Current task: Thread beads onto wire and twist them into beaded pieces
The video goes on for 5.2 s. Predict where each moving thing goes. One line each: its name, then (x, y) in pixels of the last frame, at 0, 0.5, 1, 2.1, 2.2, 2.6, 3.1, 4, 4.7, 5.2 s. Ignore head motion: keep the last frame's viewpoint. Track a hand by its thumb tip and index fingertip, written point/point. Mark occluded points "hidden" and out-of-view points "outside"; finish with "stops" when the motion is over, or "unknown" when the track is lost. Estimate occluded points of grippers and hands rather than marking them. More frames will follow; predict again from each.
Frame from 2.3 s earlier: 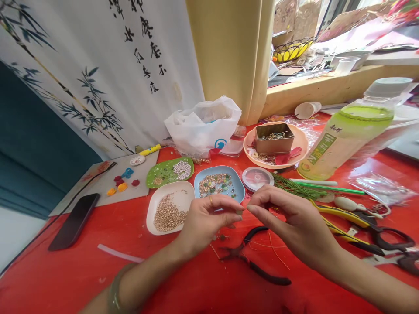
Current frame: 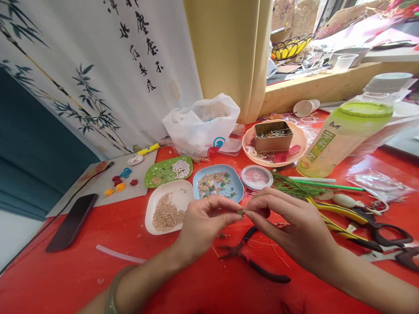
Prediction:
thin wire with beads: (240, 213) (237, 208) (238, 209) (238, 210) (238, 209) (236, 207) (227, 218) (229, 226) stops
left hand: (241, 214)/(239, 209) (239, 208)/(233, 205) (240, 211)/(234, 206) (241, 211)/(238, 202) (241, 210)/(238, 203) (237, 204)/(234, 199) (228, 216)/(227, 213) (231, 224)/(229, 222) stops
right hand: (250, 206)/(250, 217) (251, 207)/(240, 206) (252, 209)/(239, 205) (252, 196)/(242, 195) (252, 197)/(242, 196) (253, 193)/(244, 193) (246, 177)/(241, 180) (223, 185)/(224, 189) (214, 190)/(208, 194) (208, 197)/(213, 200)

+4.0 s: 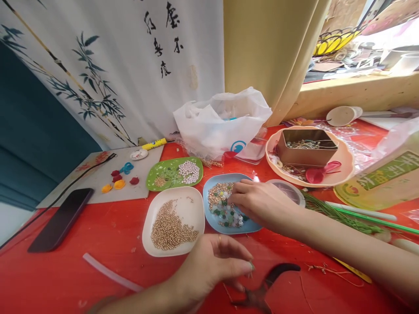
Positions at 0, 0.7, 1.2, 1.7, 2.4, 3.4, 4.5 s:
thin wire with beads: (251, 268) (249, 263) (249, 263) (250, 265) (245, 271) (243, 267) (237, 267)
left hand: (255, 268)/(251, 261) (252, 265)/(249, 258) (252, 265)/(249, 258) (252, 268)/(248, 260) (253, 270)/(247, 259) (247, 266)/(243, 260) (245, 267)/(241, 262)
right hand: (240, 201)/(240, 207) (229, 207)/(220, 210) (221, 214)/(225, 219) (219, 215)/(220, 219) (261, 231)/(266, 246) (251, 249)/(252, 266) (246, 254)/(245, 265)

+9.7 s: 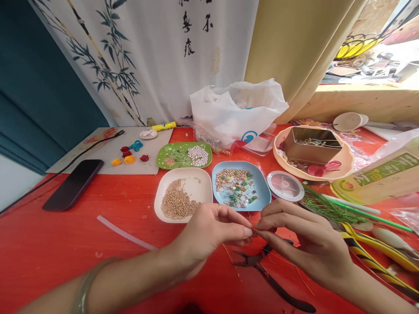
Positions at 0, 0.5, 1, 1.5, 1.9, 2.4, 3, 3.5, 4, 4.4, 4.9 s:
left hand: (256, 232)/(251, 228) (257, 233)/(251, 229) (259, 239)/(249, 235) (260, 239)/(250, 234) (260, 238)/(250, 234) (259, 237)/(249, 233) (261, 229)/(259, 227) (262, 230)/(260, 228) (261, 227)/(256, 225) stops
right hand: (263, 227)/(259, 233) (259, 230)/(256, 231) (262, 231)/(257, 239) (265, 229)/(262, 241) (264, 231)/(260, 241) (265, 229)/(256, 235) (266, 225)/(262, 233) (268, 227)/(266, 235) (305, 206)/(304, 216) (351, 241)/(338, 234) (285, 304)/(273, 248)

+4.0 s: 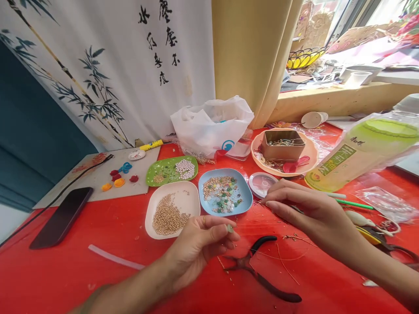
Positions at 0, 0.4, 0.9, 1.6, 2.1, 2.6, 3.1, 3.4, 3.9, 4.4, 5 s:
thin wire with beads: (230, 229) (231, 232) (230, 230) (233, 233) (236, 236) (235, 239) (236, 239) (236, 239) (235, 237) (234, 236) (227, 233)
left hand: (233, 226)/(233, 225) (234, 231)/(231, 225) (234, 226)/(231, 223) (236, 230)/(236, 228) (236, 234)/(238, 231) (235, 235)/(237, 234) (236, 235)/(238, 234) (236, 238)/(239, 235) (236, 234)/(238, 233) (237, 234)/(237, 230) (224, 216)/(223, 213)
right hand: (268, 202)/(269, 210) (317, 226)/(309, 222) (274, 298)/(258, 245) (246, 229)/(236, 231) (244, 227)/(239, 238) (243, 228)/(240, 239) (241, 227)/(243, 242) (241, 228)/(245, 244) (243, 226)/(241, 239) (259, 222)/(249, 223) (261, 283)/(248, 243)

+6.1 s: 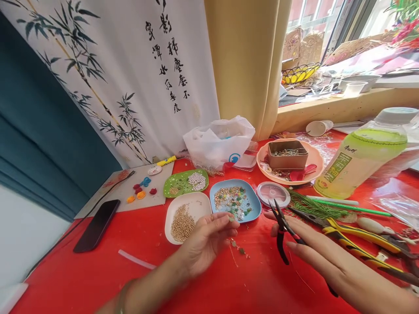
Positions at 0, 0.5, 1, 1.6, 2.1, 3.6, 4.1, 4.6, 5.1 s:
black-handled pliers: (286, 233) (267, 229) (266, 233) (268, 238) (270, 243) hidden (266, 296) stops
yellow and black pliers: (354, 237) (354, 237) (354, 237) (354, 237) (354, 237) (354, 237) (354, 237) (350, 234) (315, 242)
left hand: (229, 217)/(229, 216) (233, 221)/(231, 217) (234, 223)/(231, 219) (234, 227)/(232, 221) (236, 230)/(232, 225) (233, 218)/(229, 215) (235, 226)/(230, 219) (238, 227)/(233, 219) (241, 227)/(235, 221)
right hand: (294, 243)/(275, 218) (280, 237)/(256, 217) (282, 238)/(257, 222) (283, 240)/(260, 225) (285, 239)/(264, 228) unknown

